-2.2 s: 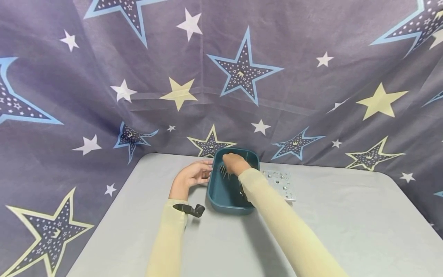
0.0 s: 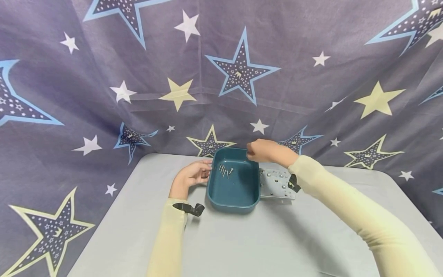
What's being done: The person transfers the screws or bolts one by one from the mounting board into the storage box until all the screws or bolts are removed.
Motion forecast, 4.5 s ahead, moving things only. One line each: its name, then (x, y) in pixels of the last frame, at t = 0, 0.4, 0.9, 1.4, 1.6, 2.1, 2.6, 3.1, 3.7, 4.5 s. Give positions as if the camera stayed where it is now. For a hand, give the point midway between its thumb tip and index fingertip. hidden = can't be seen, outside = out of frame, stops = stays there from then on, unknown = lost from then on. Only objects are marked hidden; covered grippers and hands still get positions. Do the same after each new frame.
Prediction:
right hand: (245, 156) (258, 157) (266, 163) (269, 168) (268, 168) stops

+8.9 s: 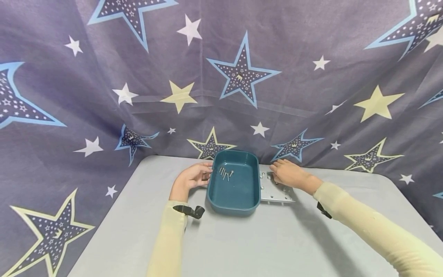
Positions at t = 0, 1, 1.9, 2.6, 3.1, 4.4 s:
small silver screw: hidden (278, 163) (261, 154) (243, 161) (238, 171) (235, 182)
right hand: (267, 172) (274, 164) (261, 152) (242, 158) (236, 163) (234, 174)

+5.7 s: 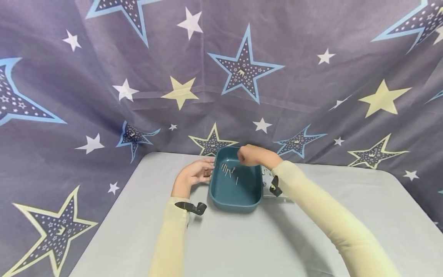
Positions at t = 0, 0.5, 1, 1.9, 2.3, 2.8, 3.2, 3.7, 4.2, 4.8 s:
right hand: (239, 160) (261, 157) (263, 164) (259, 169) stops

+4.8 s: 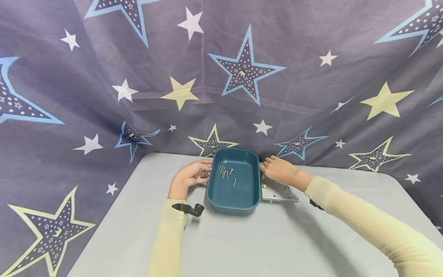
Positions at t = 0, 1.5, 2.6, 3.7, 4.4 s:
small silver screw: hidden hidden hidden (268, 167) (262, 155)
right hand: (260, 169) (259, 170) (259, 169) (266, 165) (260, 153)

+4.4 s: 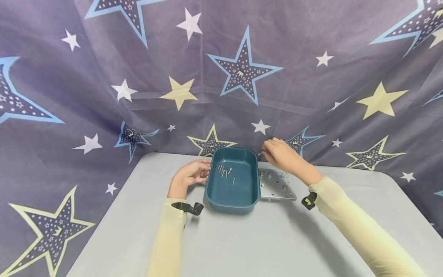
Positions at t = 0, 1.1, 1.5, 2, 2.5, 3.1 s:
small silver screw: (260, 154) (236, 151) (236, 160) (237, 166) (235, 170) (234, 173)
right hand: (258, 152) (234, 146) (232, 153) (233, 160) (231, 164) (230, 165)

